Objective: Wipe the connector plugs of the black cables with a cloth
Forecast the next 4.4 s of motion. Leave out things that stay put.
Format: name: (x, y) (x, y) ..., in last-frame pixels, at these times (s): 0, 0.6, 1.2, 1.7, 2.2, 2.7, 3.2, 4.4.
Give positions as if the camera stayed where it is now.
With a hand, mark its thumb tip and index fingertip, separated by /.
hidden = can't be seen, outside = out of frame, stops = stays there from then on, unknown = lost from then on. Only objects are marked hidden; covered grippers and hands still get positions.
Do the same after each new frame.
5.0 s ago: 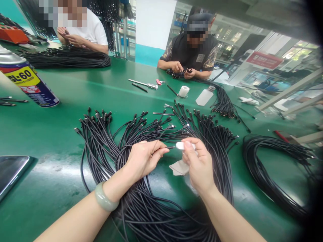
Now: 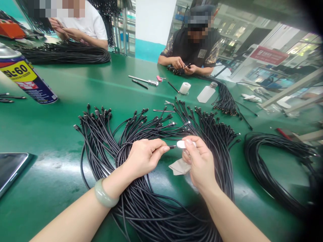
small white oval pad: (185, 145) (191, 141) (172, 153) (170, 161) stops
off-white wiping cloth: (179, 167) (179, 167) (179, 167) (182, 154) (181, 154) (177, 155) (179, 155) (182, 168)
right hand: (186, 139)/(184, 142) (193, 137)/(190, 139) (172, 149)/(170, 153) (182, 143)/(184, 138) (182, 143)/(185, 138) (176, 146)/(182, 138) (181, 144)/(186, 144) (178, 147)/(179, 147)

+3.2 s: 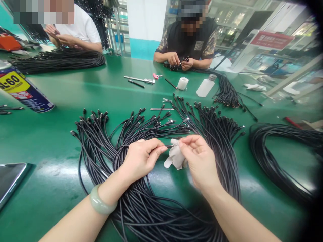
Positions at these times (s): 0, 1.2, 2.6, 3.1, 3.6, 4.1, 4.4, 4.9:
black cable with plug: (169, 146) (169, 146) (168, 146) (168, 146) (169, 146) (167, 142) (166, 141) (162, 157)
small white oval pad: (169, 162) (169, 162) (169, 162) (169, 162) (169, 162) (169, 162) (170, 163) (201, 161)
off-white wiping cloth: (176, 155) (180, 168) (180, 168) (180, 168) (180, 168) (180, 168) (189, 175) (212, 192)
left hand: (165, 148)/(163, 153) (165, 148)/(162, 155) (166, 150)/(166, 151) (166, 150)/(165, 151) (165, 149)/(164, 154) (164, 146)/(165, 143) (161, 146)/(164, 142) (160, 157)/(161, 163)
right hand: (179, 143)/(185, 142) (175, 146)/(176, 146) (174, 147)/(174, 146) (174, 147)/(174, 146) (174, 147)/(173, 146) (174, 146)/(175, 148) (164, 164)/(174, 156) (184, 152)/(186, 147)

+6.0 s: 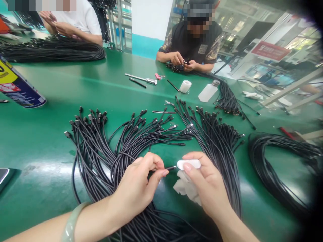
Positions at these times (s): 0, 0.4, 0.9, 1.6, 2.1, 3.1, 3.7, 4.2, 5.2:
small white oval pad: (189, 164) (186, 166) (185, 167) (187, 166) (188, 167) (187, 157) (188, 158) (186, 158) (178, 168)
off-white wiping cloth: (186, 188) (185, 188) (185, 190) (185, 189) (185, 189) (188, 192) (189, 193) (189, 194) (185, 194)
left hand: (163, 169)/(162, 171) (164, 170)/(163, 172) (164, 169)/(162, 172) (163, 169)/(162, 172) (164, 169)/(162, 172) (164, 169)/(167, 164) (168, 173)/(170, 171) (168, 173)/(170, 170) (168, 174)/(170, 174)
right hand: (184, 162)/(185, 160) (180, 163)/(182, 162) (181, 163)/(182, 163) (183, 162)/(184, 162) (185, 164)/(184, 161) (194, 151)/(177, 153) (193, 150)/(174, 155) (184, 159)/(181, 159) (176, 169)/(179, 168)

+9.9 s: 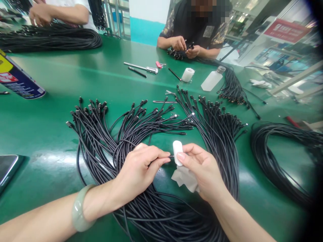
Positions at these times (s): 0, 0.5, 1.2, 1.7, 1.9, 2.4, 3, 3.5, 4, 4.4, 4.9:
left hand: (167, 159)/(170, 159) (166, 160)/(171, 158) (168, 160)/(171, 152) (169, 160)/(172, 153) (168, 159)/(172, 154) (168, 161)/(171, 156) (168, 161)/(171, 156) (168, 160)/(171, 157) (168, 161)/(170, 157) (168, 160)/(170, 157) (166, 158)/(171, 155)
right hand: (177, 153)/(179, 154) (177, 153)/(180, 153) (181, 151)/(184, 151) (178, 153)/(180, 154) (177, 152)/(181, 154) (179, 151)/(183, 152) (177, 154)/(182, 155) (177, 154)/(182, 155) (177, 154)/(182, 155) (180, 153)/(183, 154) (182, 151)/(186, 153)

